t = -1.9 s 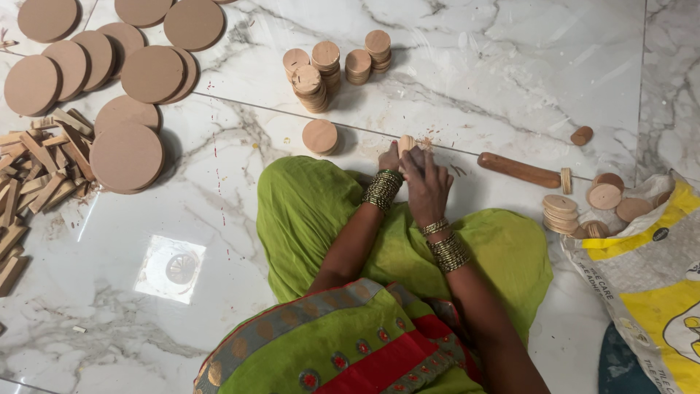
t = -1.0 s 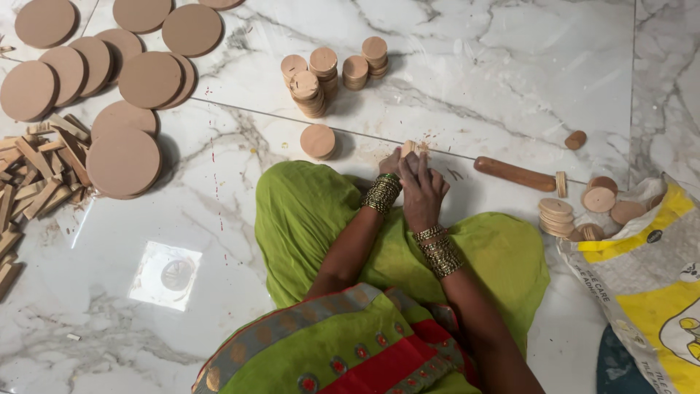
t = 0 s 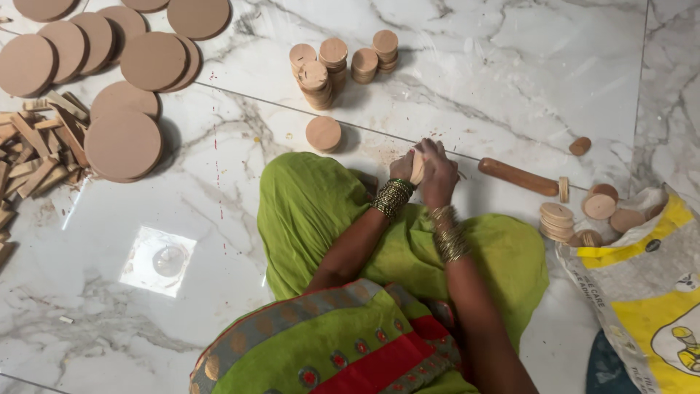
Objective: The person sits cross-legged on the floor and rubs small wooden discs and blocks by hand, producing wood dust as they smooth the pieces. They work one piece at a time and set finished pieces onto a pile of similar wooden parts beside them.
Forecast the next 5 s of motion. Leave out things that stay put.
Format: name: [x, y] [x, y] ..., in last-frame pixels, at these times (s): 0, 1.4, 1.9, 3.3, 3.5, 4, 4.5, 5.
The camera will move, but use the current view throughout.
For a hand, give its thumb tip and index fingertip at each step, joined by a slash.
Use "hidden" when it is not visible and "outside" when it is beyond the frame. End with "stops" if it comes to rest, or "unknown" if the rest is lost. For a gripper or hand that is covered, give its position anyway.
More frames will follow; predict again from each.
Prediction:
small stack of wooden discs: [417, 166] [419, 166] [414, 145] [415, 161] [419, 160] [416, 162] [416, 155] [419, 153]
dark sandpaper piece: [427, 153] [430, 155] [420, 159] [427, 162] [430, 161] [427, 158] [420, 167] [424, 164]
left hand: [413, 135]/[424, 154] [424, 138]/[425, 148] [426, 134]/[428, 143] [415, 135]/[426, 142] [422, 138]/[437, 141] [419, 136]/[427, 141] stops
right hand: [420, 158]/[417, 138] [427, 161]/[428, 143] [412, 176]/[413, 153] [429, 171]/[423, 156] [432, 172]/[425, 157] [420, 169]/[417, 159] [411, 171]/[413, 160] [419, 167]/[421, 153]

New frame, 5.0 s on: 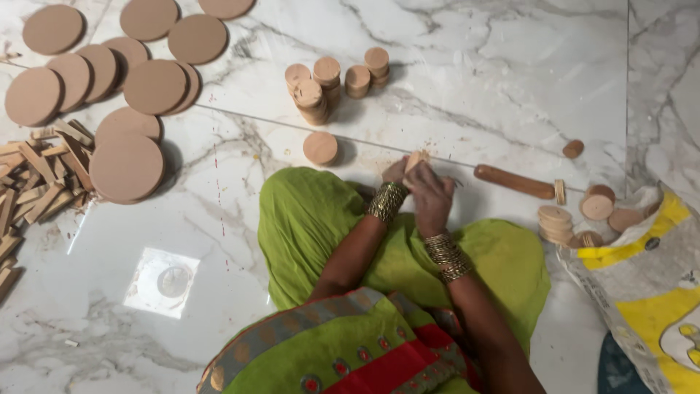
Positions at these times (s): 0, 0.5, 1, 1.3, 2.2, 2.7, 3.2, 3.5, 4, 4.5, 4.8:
small stack of wooden discs: [416, 163] [416, 163] [414, 175] [416, 163] [412, 168] [410, 164] [416, 172] [418, 170] [428, 174] [426, 181] [413, 174]
dark sandpaper piece: [421, 174] [420, 173] [425, 165] [418, 176] [416, 171] [415, 180] [429, 164] [430, 160] [439, 161] [439, 175] [424, 172]
left hand: [417, 148]/[423, 152] [415, 144]/[427, 149] [412, 151]/[420, 156] [414, 143]/[427, 153] [400, 143]/[415, 147] [397, 144]/[419, 159] [411, 148]/[427, 154] [424, 150]/[424, 161] [418, 145]/[432, 155] [416, 148]/[431, 158] [411, 151]/[425, 166]
right hand: [417, 177]/[418, 163] [417, 178]/[416, 169] [424, 169]/[422, 160] [414, 180]/[414, 167] [414, 172]/[425, 149] [420, 163]/[428, 148] [428, 145]/[442, 144] [426, 148]/[436, 142] [440, 148]/[430, 152] [425, 145]/[412, 147] [427, 155]/[425, 148]

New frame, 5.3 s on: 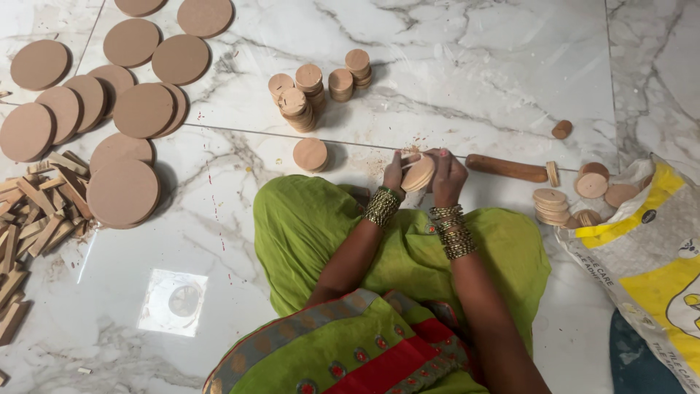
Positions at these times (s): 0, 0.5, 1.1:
dark sandpaper piece: [433, 164] [426, 179] [419, 175]
left hand: [400, 140]/[421, 150] [411, 150]/[426, 164] [397, 145]/[416, 157]
right hand: [440, 148]/[425, 149] [431, 151]/[418, 151] [413, 167]/[417, 152]

